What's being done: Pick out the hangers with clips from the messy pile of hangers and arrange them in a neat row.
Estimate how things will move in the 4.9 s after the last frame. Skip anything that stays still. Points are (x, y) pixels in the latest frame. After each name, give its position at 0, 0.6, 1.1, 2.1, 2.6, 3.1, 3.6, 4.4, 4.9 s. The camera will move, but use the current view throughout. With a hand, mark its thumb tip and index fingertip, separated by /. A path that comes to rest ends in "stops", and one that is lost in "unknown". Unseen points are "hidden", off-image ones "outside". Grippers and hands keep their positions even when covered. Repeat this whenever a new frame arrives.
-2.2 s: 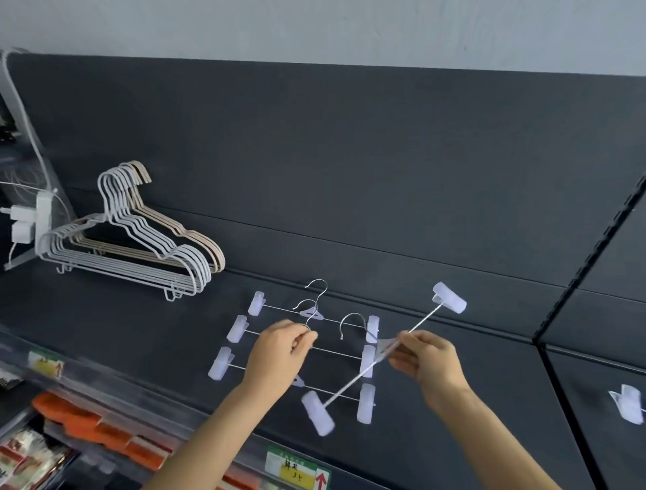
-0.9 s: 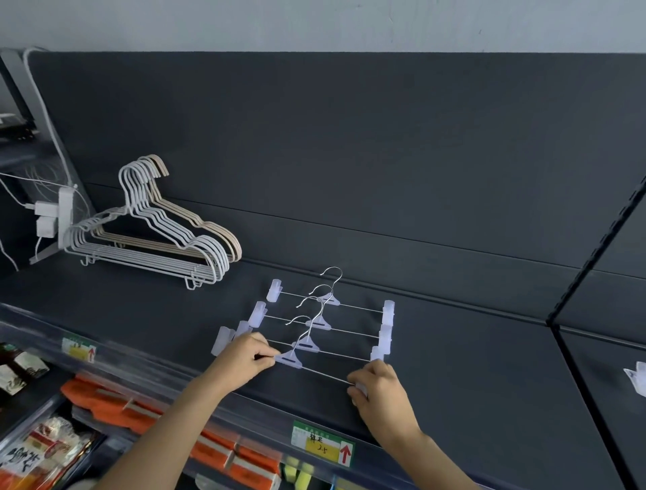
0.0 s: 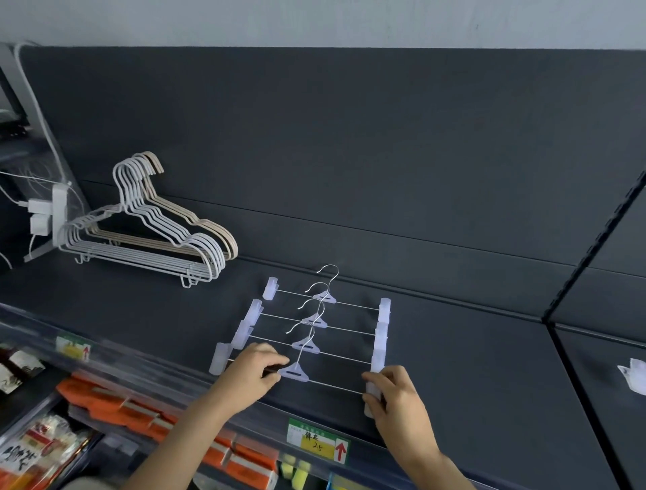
metal hanger with white clips: hidden outside outside outside outside outside outside (496, 375) (534, 343)
metal hanger with white clips: (635, 376) (635, 376) (635, 376) (635, 376) (575, 373) (626, 351) outside (549, 333) (581, 338)
left hand: (282, 367)/(293, 349) (468, 366)/(472, 358) outside outside outside outside outside (458, 354)/(483, 368) (503, 319)/(510, 331)
right hand: (366, 386)/(362, 363) (573, 470)/(585, 430) outside outside outside outside outside outside outside

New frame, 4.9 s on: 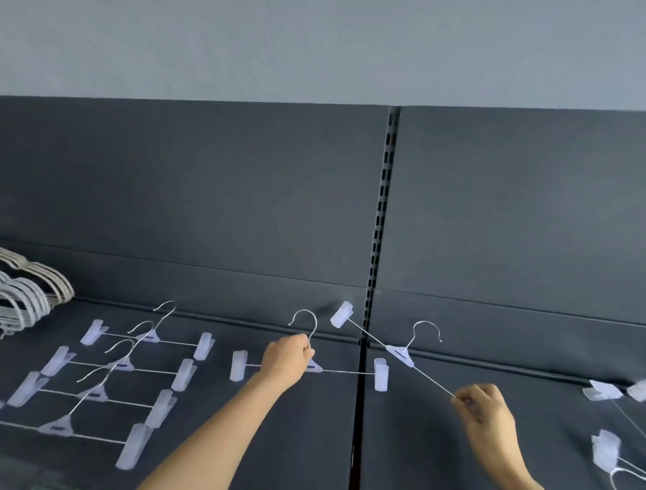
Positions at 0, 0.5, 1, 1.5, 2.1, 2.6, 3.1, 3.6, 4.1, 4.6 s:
metal hanger with white clips: (311, 367) (305, 362) (301, 370) (301, 370) (301, 370) (300, 364) stops
metal hanger with white clips: (400, 355) (386, 348) (369, 351) (269, 332) (285, 398) (292, 395) (292, 385) stops
left hand: (304, 344)/(303, 356) (299, 346)/(301, 351) (265, 338)/(276, 341) (280, 335)/(289, 347) (267, 448)/(272, 421) (285, 392)/(274, 396) (279, 382)/(276, 390) (284, 386)/(289, 378) (396, 391)/(395, 366) outside/(632, 462)
right hand: (452, 403)/(450, 409) (445, 399)/(437, 397) (426, 396)/(423, 395) (320, 403)/(316, 390) (384, 419)/(379, 403) (382, 390)/(380, 400) (375, 366)/(366, 367) (374, 364)/(371, 359) (507, 422)/(508, 403) outside

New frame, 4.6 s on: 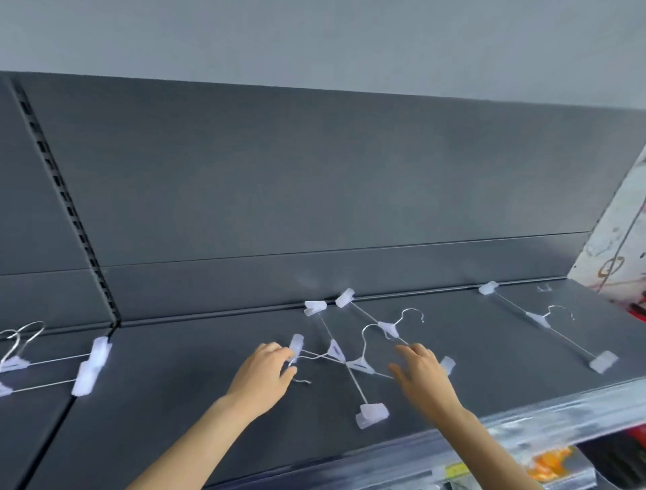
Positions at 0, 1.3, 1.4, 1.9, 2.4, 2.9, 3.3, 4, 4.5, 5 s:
metal hanger with white clips: (335, 351) (265, 355) (250, 348) (237, 366) (162, 407) outside outside outside stops
metal hanger with white clips: (360, 365) (375, 316) (374, 309) (343, 352) (196, 387) outside outside outside outside outside
left hand: (293, 358)/(293, 349) (227, 322)/(232, 332) (225, 311)/(225, 322) (223, 322)/(228, 332) (148, 342)/(148, 356) outside outside outside outside outside
right hand: (392, 358)/(395, 343) (384, 314)/(380, 317) (380, 306)/(376, 309) (334, 357)/(343, 357) (200, 410)/(195, 394) outside outside outside (35, 397)/(48, 388) (24, 453)/(11, 456)

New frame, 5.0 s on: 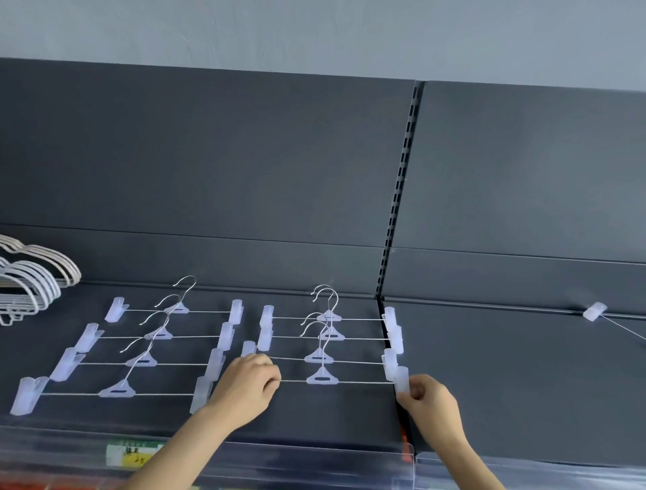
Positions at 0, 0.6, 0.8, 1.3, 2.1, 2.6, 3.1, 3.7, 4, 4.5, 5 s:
metal hanger with white clips: (322, 377) (323, 391) (318, 390) (314, 384) stops
metal hanger with white clips: (626, 328) (626, 328) (626, 328) (626, 328) (626, 328) (626, 328) (626, 328) (633, 361) (630, 363) (645, 376) (604, 391)
left hand: (275, 370)/(277, 381) (274, 361)/(272, 342) (271, 357)/(268, 341) (276, 345)/(284, 332) (272, 338)/(274, 319) (383, 346)/(384, 328) (625, 366)/(612, 348) outside outside outside outside
right hand: (400, 391)/(400, 392) (402, 384)/(423, 424) (394, 394)/(398, 407) (389, 401)/(395, 402) (399, 358)/(405, 358) (493, 381)/(495, 360) outside outside outside outside outside

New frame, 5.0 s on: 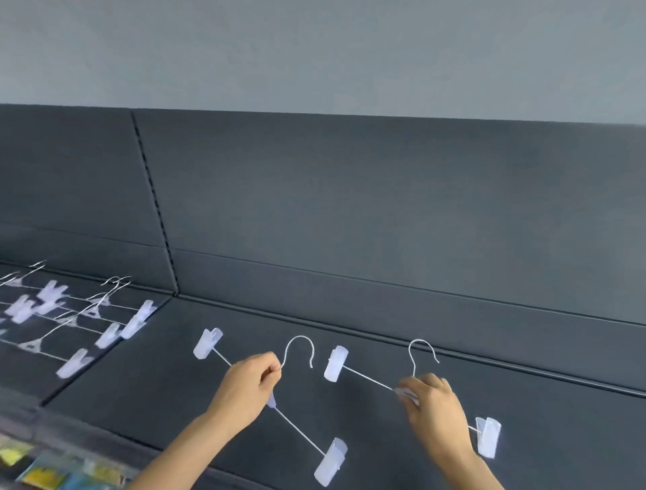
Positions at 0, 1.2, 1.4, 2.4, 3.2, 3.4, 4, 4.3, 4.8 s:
metal hanger with white clips: (268, 398) outside outside outside outside outside outside outside outside
metal hanger with white clips: (410, 394) (125, 309) (112, 287) (2, 354) (1, 361) (6, 365) outside stops
left hand: (271, 370)/(269, 384) outside outside outside outside outside outside outside outside
right hand: (400, 413)/(397, 402) (119, 314)/(114, 313) (103, 290)/(101, 295) outside (1, 360)/(6, 361) (9, 370)/(3, 367) outside outside outside

